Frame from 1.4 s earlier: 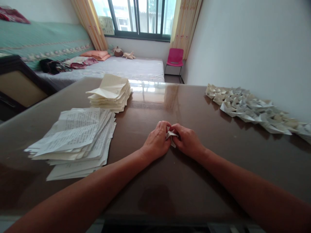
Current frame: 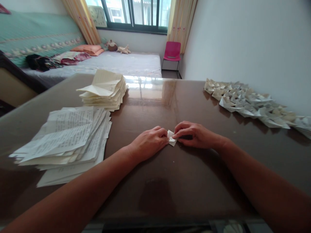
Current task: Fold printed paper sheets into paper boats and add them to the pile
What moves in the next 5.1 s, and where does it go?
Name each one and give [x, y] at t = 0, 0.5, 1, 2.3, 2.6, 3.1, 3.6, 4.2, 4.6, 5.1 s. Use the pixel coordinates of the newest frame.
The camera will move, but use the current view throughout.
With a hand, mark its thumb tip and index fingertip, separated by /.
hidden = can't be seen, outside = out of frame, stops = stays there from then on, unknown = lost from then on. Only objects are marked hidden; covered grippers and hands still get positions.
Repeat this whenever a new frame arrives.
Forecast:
left hand: [169, 142]/[167, 144] [163, 147]/[170, 144] [165, 148]/[172, 145] [170, 145]/[172, 133] [169, 145]/[166, 142] [168, 138]/[166, 140] [169, 135]/[168, 135] [167, 138]/[166, 140] [169, 138]/[167, 139] [164, 135]/[163, 137]
right hand: [180, 141]/[174, 140] [173, 143]/[170, 139] [174, 141]/[169, 134] [173, 145]/[171, 134] [174, 143]/[175, 137] [171, 138]/[176, 140] [174, 135]/[172, 135] [175, 137]/[172, 139] [175, 139]/[173, 137] [175, 136]/[174, 137]

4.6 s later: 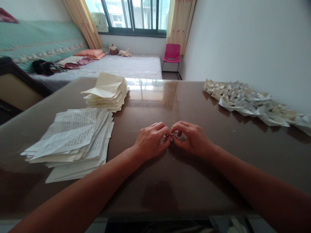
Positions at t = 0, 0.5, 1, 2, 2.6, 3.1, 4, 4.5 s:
small folded paper boat: [172, 135] [170, 138] [169, 123] [169, 125] [171, 126] [171, 129] [169, 125] [172, 128]
left hand: [168, 137]/[167, 137] [164, 133]/[163, 136] [156, 123]/[155, 125] [164, 126]/[157, 129] [167, 128]/[161, 127] [168, 133]/[168, 133] [166, 130]/[160, 135] [166, 135]/[163, 139]
right hand: [175, 137]/[172, 135] [175, 134]/[174, 136] [183, 120]/[183, 120] [179, 122]/[181, 123] [175, 128]/[174, 125] [173, 134]/[174, 130] [175, 127]/[173, 133] [174, 132]/[174, 134]

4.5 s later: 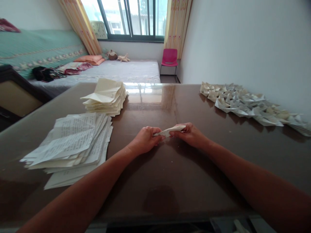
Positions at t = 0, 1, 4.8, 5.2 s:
white printed paper sheet: [67, 137] [67, 137] [67, 137] [63, 144]
left hand: [164, 138]/[161, 142] [161, 138]/[164, 140] [99, 131]/[89, 118] [92, 141]/[90, 126]
right hand: [171, 134]/[172, 137] [171, 138]/[169, 134] [171, 134]/[164, 129] [171, 135]/[164, 129]

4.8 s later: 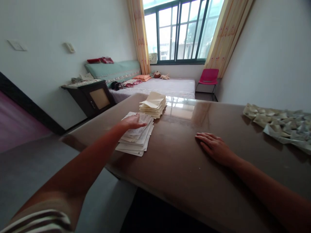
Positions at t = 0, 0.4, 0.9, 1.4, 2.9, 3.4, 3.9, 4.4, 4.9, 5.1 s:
white printed paper sheet: [136, 122] [133, 125] [134, 124] [180, 136] [194, 130] stops
left hand: [148, 124]/[142, 115] [142, 130]/[141, 120] [135, 126]/[134, 124] [185, 140]/[185, 140] [190, 140]/[192, 142] [185, 133]/[185, 121] [185, 134]/[187, 135] [184, 134]/[187, 133] [190, 137]/[197, 134] [190, 139]/[199, 138]
right hand: [202, 144]/[196, 137] [202, 144]/[196, 137] [203, 144]/[196, 138] [202, 144]/[199, 130] unknown

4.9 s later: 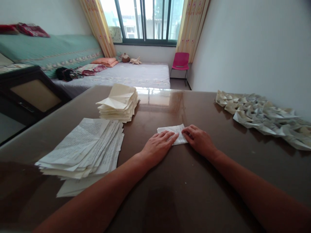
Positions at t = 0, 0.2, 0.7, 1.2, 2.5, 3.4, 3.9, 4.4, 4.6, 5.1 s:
white printed paper sheet: [173, 135] [174, 134] [173, 134] [174, 135] [171, 134] [173, 134] [182, 133] [179, 134] [177, 139] [178, 143]
left hand: [171, 144]/[178, 138] [172, 146]/[181, 142] [170, 149]/[177, 140] [163, 150]/[168, 143] [166, 147]/[169, 140] [162, 144]/[166, 141] [168, 142]/[170, 138] [171, 138]/[169, 140] [167, 137]/[173, 136] [168, 148]/[175, 147]
right hand: [184, 134]/[183, 133] [185, 133]/[183, 132] [177, 162]/[175, 137] [178, 162]/[179, 140] [178, 155]/[171, 140] [189, 137]/[182, 130] [191, 133]/[188, 132] [185, 141]/[185, 134] [188, 145]/[185, 144] [189, 152]/[185, 151]

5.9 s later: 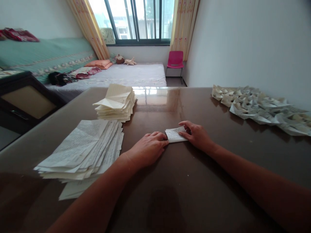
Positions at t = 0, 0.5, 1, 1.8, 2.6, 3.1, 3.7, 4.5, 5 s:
left hand: [165, 149]/[172, 145] [165, 148]/[170, 144] [182, 156]/[181, 137] [174, 146]/[171, 145] [184, 158]/[182, 141] [177, 154]/[175, 141] [172, 141]/[169, 134] [178, 145]/[179, 138] [174, 146]/[180, 143]
right hand: [180, 132]/[179, 126] [181, 132]/[180, 128] [180, 132]/[180, 130] [181, 132]/[180, 129] [183, 141]/[177, 137] [194, 146]/[190, 144] [194, 145]/[190, 145] [188, 136]/[184, 138] [191, 139]/[187, 140]

